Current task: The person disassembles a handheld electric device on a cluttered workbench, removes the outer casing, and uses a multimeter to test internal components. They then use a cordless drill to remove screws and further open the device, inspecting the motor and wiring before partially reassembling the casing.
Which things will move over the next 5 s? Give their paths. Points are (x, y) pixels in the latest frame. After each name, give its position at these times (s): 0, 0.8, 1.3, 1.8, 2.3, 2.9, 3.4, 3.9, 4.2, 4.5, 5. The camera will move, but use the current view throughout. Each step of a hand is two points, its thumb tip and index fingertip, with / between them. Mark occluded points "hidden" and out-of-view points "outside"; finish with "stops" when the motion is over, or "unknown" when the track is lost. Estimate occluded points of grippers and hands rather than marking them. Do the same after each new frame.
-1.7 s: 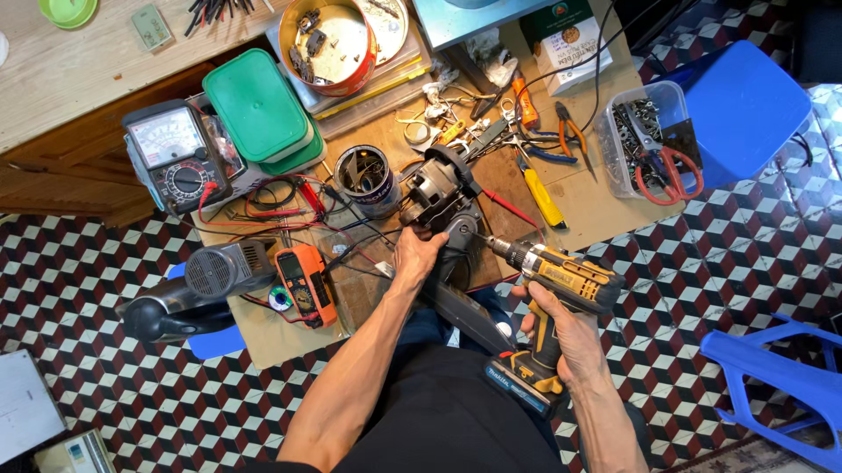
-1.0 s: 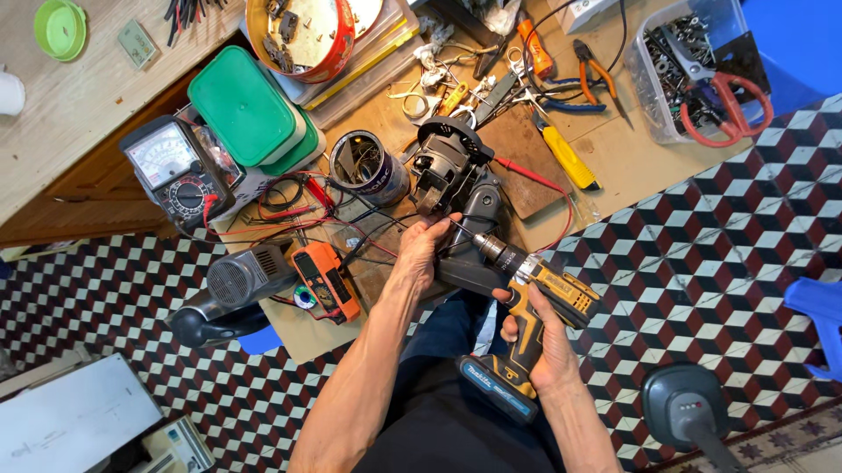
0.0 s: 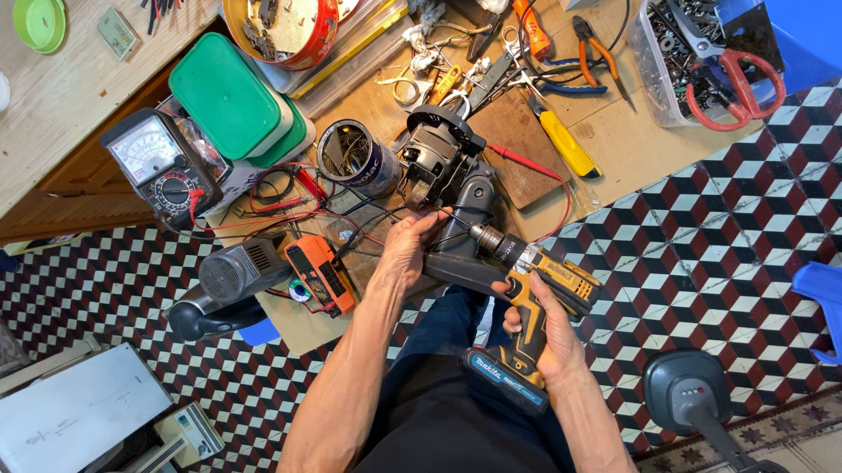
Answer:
yellow and black cordless drill: (539, 294) (536, 289) (535, 289) (535, 288) (537, 286) (539, 282) (637, 197) (566, 95) (564, 98) (557, 79) (557, 79)
fan motor assembly with grey mount: (451, 181) (445, 181) (440, 184) (437, 184) (438, 183) (438, 181) (443, 188) (410, 165) stops
left hand: (435, 214)/(440, 214) (431, 218)/(444, 214) (429, 223)/(440, 213) (428, 224)/(439, 215) (434, 221)/(439, 216) (432, 206)/(441, 215) (435, 212)/(441, 216) (406, 214)/(402, 216) (279, 58)/(272, 51) (251, 23)/(243, 8) (274, 241)/(299, 248)
right hand: (534, 278)/(516, 274) (530, 272)/(511, 269) (528, 270)/(503, 276) (529, 269)/(505, 276) (532, 270)/(509, 276) (532, 268)/(511, 272) (623, 193)/(606, 189) (553, 111)/(550, 114) (570, 139)/(591, 121) (572, 153)/(593, 131) (417, 173)/(429, 148)

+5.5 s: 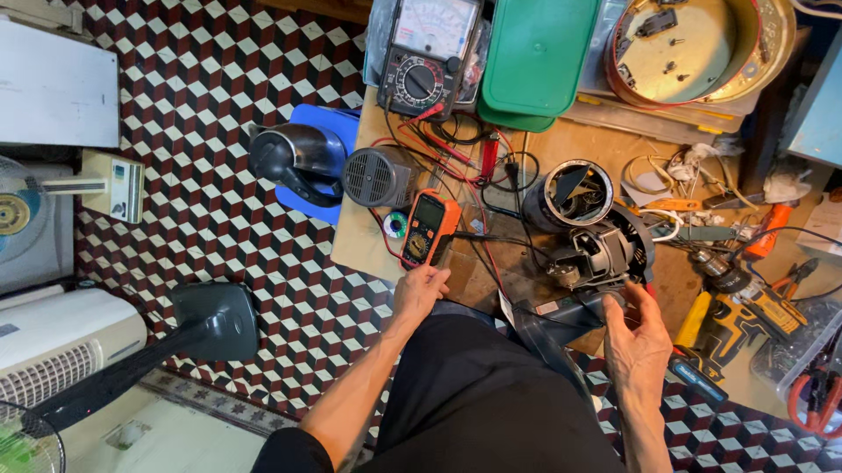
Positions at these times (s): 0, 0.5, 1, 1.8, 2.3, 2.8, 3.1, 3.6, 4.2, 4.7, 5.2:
grey vented plastic motor cover: (380, 176) (380, 176) (380, 176) (383, 169) (454, 177) (527, 205) (528, 209) (538, 215) (548, 218) (553, 222) (668, 288)
left hand: (446, 272)/(443, 279) (390, 230)/(378, 223) (370, 180)/(364, 164) (417, 190)/(358, 146) (364, 157)/(405, 138) (447, 176)/(496, 181) (451, 189)/(498, 193) (465, 189)/(507, 193) (474, 189)/(518, 197) (481, 191)/(524, 202) (581, 221)/(626, 244)
right hand: (609, 300)/(626, 286) (592, 301)/(609, 286) (581, 294)/(600, 277) (576, 291)/(595, 272) (584, 276)/(587, 249) (538, 268)/(536, 237) (525, 257)/(518, 239) (528, 263)/(525, 253) (536, 270)/(527, 246) (538, 273)/(533, 254) (627, 358)/(656, 318)

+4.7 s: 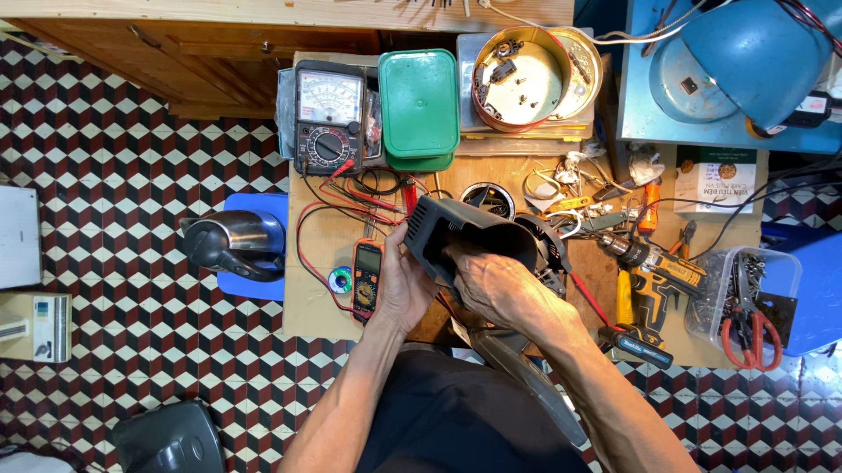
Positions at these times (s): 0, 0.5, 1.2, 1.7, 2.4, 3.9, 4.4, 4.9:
grey vented plastic motor cover: (466, 239) (556, 261) (638, 344) (651, 342) (615, 316) (618, 309) (629, 328) (519, 268)
fan motor assembly with grey mount: (549, 260) (549, 260) (524, 286) (521, 289) (519, 290) (532, 291) (565, 289) (565, 289)
left hand: (399, 227)/(440, 230) (480, 228)/(525, 241) (495, 269)/(518, 273) (504, 290)/(526, 294) (497, 296)/(517, 303) (516, 295)/(525, 299) (563, 265)/(589, 279) (495, 258)/(527, 246)
right hand: (464, 283)/(456, 269) (536, 322)/(547, 283) (594, 372)/(603, 363) (601, 355)/(613, 348) (581, 343)/(585, 321) (583, 339)/(590, 312) (597, 372)/(614, 341) (664, 330)/(667, 326)

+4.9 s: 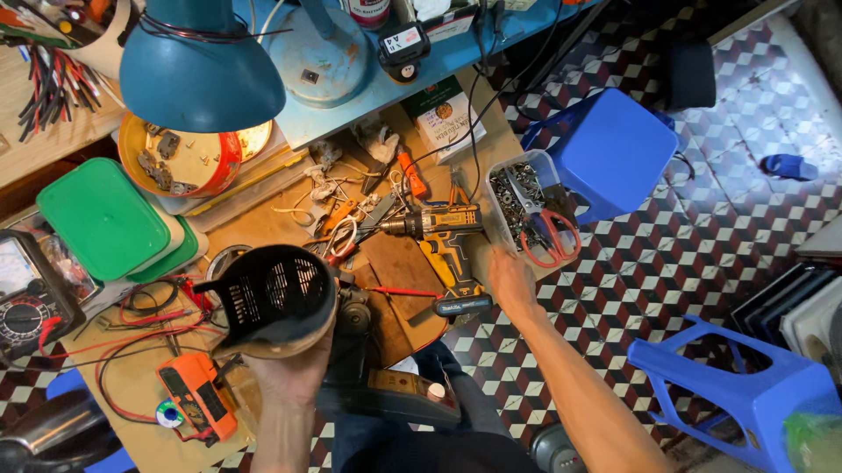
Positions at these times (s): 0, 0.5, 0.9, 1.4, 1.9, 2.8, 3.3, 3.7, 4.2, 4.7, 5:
grey vented plastic motor cover: (274, 300) (322, 309) (353, 267) (378, 256) (392, 255) (395, 254) (398, 257) (399, 259) (397, 267) (411, 259) (416, 260)
thin flat metal file: (424, 315) (417, 309) (484, 241) (385, 271) (382, 269) (380, 266) (384, 270) (393, 260) (436, 268) (394, 258) (396, 262)
left hand: (233, 308)/(279, 272) (280, 327)/(323, 295) (292, 285)/(341, 255) (324, 270)/(379, 241) (340, 271)/(392, 250) (341, 270)/(393, 252) (349, 272)/(388, 254) (356, 275)/(400, 253) (355, 281)/(398, 260) (364, 275)/(410, 262) (367, 270)/(413, 263)
right hand: (491, 254)/(494, 248) (473, 253)/(477, 254) (546, 256)/(546, 250) (416, 264)/(414, 251) (402, 271)/(401, 259) (404, 268)/(402, 258) (397, 273)/(406, 272) (436, 246)/(438, 239) (443, 282)/(450, 267) (420, 270)/(419, 262) (416, 264)/(420, 266)

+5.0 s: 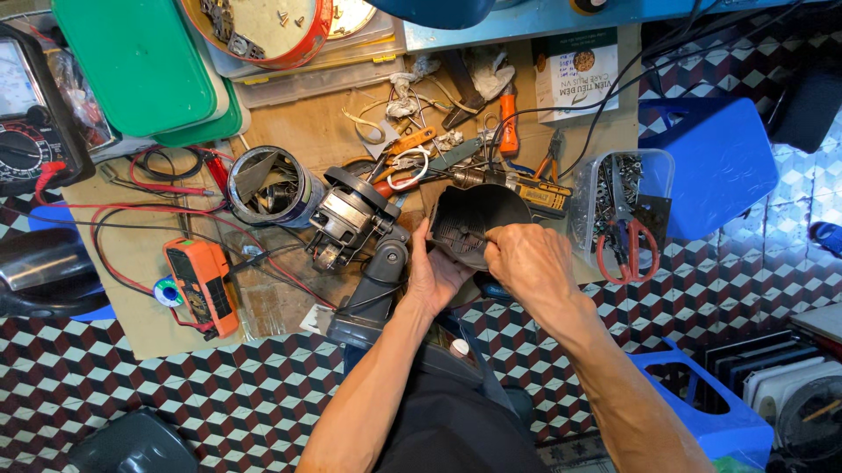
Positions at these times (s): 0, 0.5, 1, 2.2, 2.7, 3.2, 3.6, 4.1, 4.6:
grey vented plastic motor cover: (476, 225) (478, 224) (481, 223) (470, 231) (560, 277) (547, 287) (520, 307) (514, 292) (505, 295)
left hand: (421, 219)/(468, 224) (422, 218)/(469, 226) (424, 219)/(463, 226) (419, 213)/(452, 209) (488, 251)/(502, 237) (457, 233)/(443, 216) (430, 184)/(410, 175) (364, 164)/(366, 164) (380, 158)/(378, 162)
right hand: (493, 243)/(492, 243) (491, 241)/(489, 243) (489, 242)/(487, 240) (480, 235)/(485, 240) (559, 293)/(564, 303) (554, 302)/(554, 308) (532, 323)/(531, 326) (527, 321)/(526, 321) (514, 321)/(513, 318)

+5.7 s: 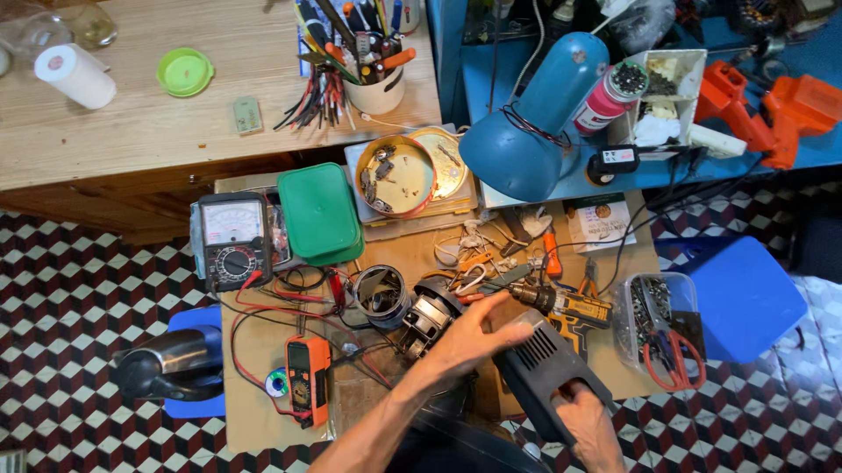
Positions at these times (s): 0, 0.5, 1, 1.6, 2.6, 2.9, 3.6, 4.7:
yellow and black cordless drill: (568, 313) (568, 313) (568, 313) (568, 313) (568, 313) (568, 313) (568, 313) (566, 410)
grey vented plastic motor cover: (546, 368) (418, 314) (260, 398) (187, 346) (243, 352) stops
fan motor assembly with grey mount: (432, 328) (432, 328) (432, 328) (432, 328) (432, 328) (446, 343) (443, 343) (439, 340)
thin flat metal file: hidden (578, 354) (498, 305) (514, 322) stops
left hand: (514, 323)/(499, 291) (389, 311)/(373, 278) (305, 397)/(204, 383) (226, 336)/(140, 330) (417, 398)/(418, 388) (461, 417)/(467, 369) (449, 394)/(446, 373) (433, 354)/(435, 358)
right hand: (553, 395)/(553, 386) (587, 374)/(583, 363) (520, 324)/(522, 298) (533, 382)/(544, 359) (497, 391)/(506, 375) (536, 383)/(546, 367) (583, 379)/(601, 370) (542, 436)/(551, 431)

